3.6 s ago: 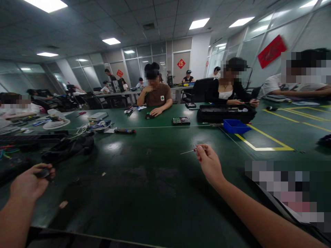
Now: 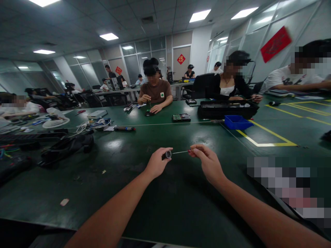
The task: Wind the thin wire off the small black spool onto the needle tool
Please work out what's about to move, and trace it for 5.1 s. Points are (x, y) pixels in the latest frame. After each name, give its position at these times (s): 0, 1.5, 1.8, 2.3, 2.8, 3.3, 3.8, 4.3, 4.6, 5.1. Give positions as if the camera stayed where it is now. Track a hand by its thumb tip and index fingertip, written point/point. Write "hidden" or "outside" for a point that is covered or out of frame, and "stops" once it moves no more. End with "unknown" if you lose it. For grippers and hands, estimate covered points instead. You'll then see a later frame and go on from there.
small round dark metal insert: (169, 154) (170, 155) (170, 155) (172, 154) (173, 156) (172, 155) (172, 155) (171, 158) (173, 160) (177, 161)
right hand: (194, 148)/(190, 148) (187, 153)/(183, 155) (191, 151)/(185, 152) (195, 145)/(192, 149) (194, 147)/(191, 149) (190, 151)/(186, 153) (195, 144)/(193, 149) (191, 147)/(189, 150) (188, 151)/(186, 152) (192, 148)/(190, 150)

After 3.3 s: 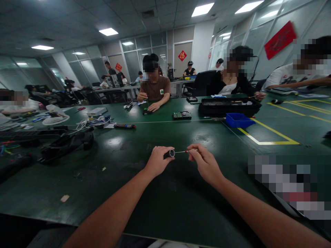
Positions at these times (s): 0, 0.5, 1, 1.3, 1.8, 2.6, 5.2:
thin needle-like screwdriver with red handle: (187, 152) (190, 150) (187, 150) (186, 151) (191, 149) (194, 147) (194, 146)
small black spool-like body with silver rim: (170, 154) (169, 153) (170, 155) (170, 157) (164, 148) hidden (25, 176)
small round dark metal insert: (172, 153) (172, 152) (172, 155) (173, 158) (177, 158) hidden hidden
left hand: (174, 158)/(176, 150) (173, 157)/(175, 149) (173, 159)/(175, 150) (173, 162)/(176, 153) (169, 153)/(168, 146) (180, 160)/(177, 156) (32, 172)/(29, 169)
right hand: (191, 149)/(187, 151) (196, 142)/(193, 146) (192, 145)/(189, 148) (188, 148)/(186, 149) (193, 145)/(191, 148) (197, 142)/(195, 146) (198, 141)/(195, 145)

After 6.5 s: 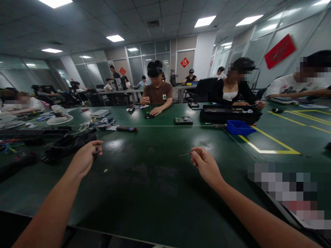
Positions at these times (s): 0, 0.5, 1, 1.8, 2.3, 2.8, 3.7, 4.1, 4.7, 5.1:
thin needle-like screwdriver with red handle: (191, 154) (191, 161) (188, 155) (188, 157) (189, 157) (190, 153) (190, 154) (189, 157) (193, 154) (195, 149)
small black spool-like body with silver rim: (96, 152) (136, 155) (171, 157) (171, 157) (171, 158) (171, 157) (172, 157) (172, 158) (170, 157) (166, 151)
small round dark metal insert: hidden hidden (173, 157) (173, 156) (174, 157) (174, 155) (175, 157) (174, 157) (176, 163) (176, 163)
left hand: (100, 151)/(103, 143) (169, 154)/(173, 149) (174, 162)/(176, 153) (175, 162)/(177, 152) (175, 162)/(177, 153) (175, 160)/(177, 151) (176, 162)/(177, 153) (176, 162)/(177, 153) (172, 161)/(175, 154) (170, 155)/(170, 148)
right hand: (192, 151)/(190, 152) (191, 153)/(191, 159) (192, 153)/(190, 152) (189, 156)/(192, 162) (193, 155)/(188, 153) (196, 149)/(192, 152) (194, 150)/(192, 153) (194, 153)/(189, 156) (197, 148)/(196, 151) (197, 148)/(197, 147)

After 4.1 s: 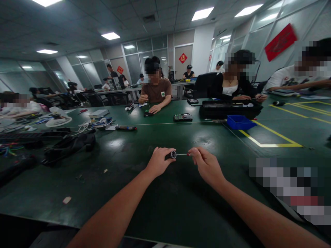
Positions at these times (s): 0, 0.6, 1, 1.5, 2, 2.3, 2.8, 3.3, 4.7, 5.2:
thin needle-like screwdriver with red handle: (188, 154) (192, 150) (194, 145) stops
small black spool-like body with silver rim: (171, 156) (170, 155) (165, 149) (166, 149) (166, 149) (143, 145) (91, 162) (32, 181) (34, 178) (34, 177)
left hand: (175, 160)/(177, 151) (172, 159)/(174, 151) (169, 153)/(169, 145) (178, 160)/(179, 156) (171, 150)/(172, 149) (145, 136)/(147, 138) unknown
right hand: (193, 150)/(189, 153) (196, 144)/(195, 148) stops

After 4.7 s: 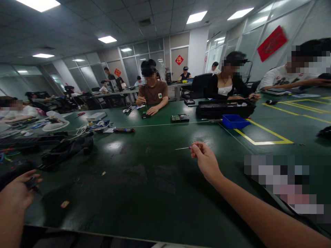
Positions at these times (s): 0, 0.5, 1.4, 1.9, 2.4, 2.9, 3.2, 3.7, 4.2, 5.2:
thin needle-like screwdriver with red handle: (189, 147) (189, 147) (186, 154) (187, 159) (184, 152) (184, 152) (184, 153) (184, 155) (190, 152) (188, 152)
small black spool-like body with silver rim: (31, 183) (32, 183) (98, 155) (170, 153) (166, 154) (167, 155) (168, 155) (168, 155) stops
left hand: (37, 180)/(35, 174) (39, 179)/(37, 173) (100, 154)/(103, 152) (171, 157)/(173, 155) (169, 158)/(171, 152) (171, 159)/(173, 151) (172, 159)/(173, 151) (172, 159)/(173, 151) (174, 159)/(176, 151) (174, 161)/(175, 152)
right hand: (192, 145)/(191, 146) (193, 145)/(191, 146) (188, 146)/(188, 153) (186, 149)/(189, 158) (188, 148)/(186, 149) (186, 149)/(187, 154) (186, 152)/(185, 153) (189, 150)/(185, 153) (194, 145)/(192, 150) (192, 147)/(190, 150)

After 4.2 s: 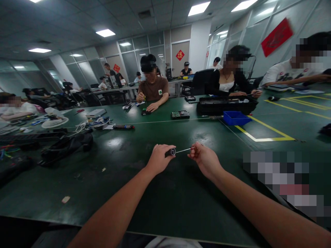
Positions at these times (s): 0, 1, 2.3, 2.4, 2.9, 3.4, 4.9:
small black spool-like body with silver rim: (171, 152) (170, 153) (165, 148) (164, 147) (163, 148) (162, 149) (33, 178)
small round dark metal insert: (173, 152) (173, 152) (180, 165) (180, 165) hidden hidden hidden
left hand: (174, 156)/(176, 148) (174, 158)/(175, 148) (170, 151)/(169, 144) (169, 149)/(168, 143) (182, 168)/(182, 163) (169, 149)/(172, 149) (40, 174)/(38, 170)

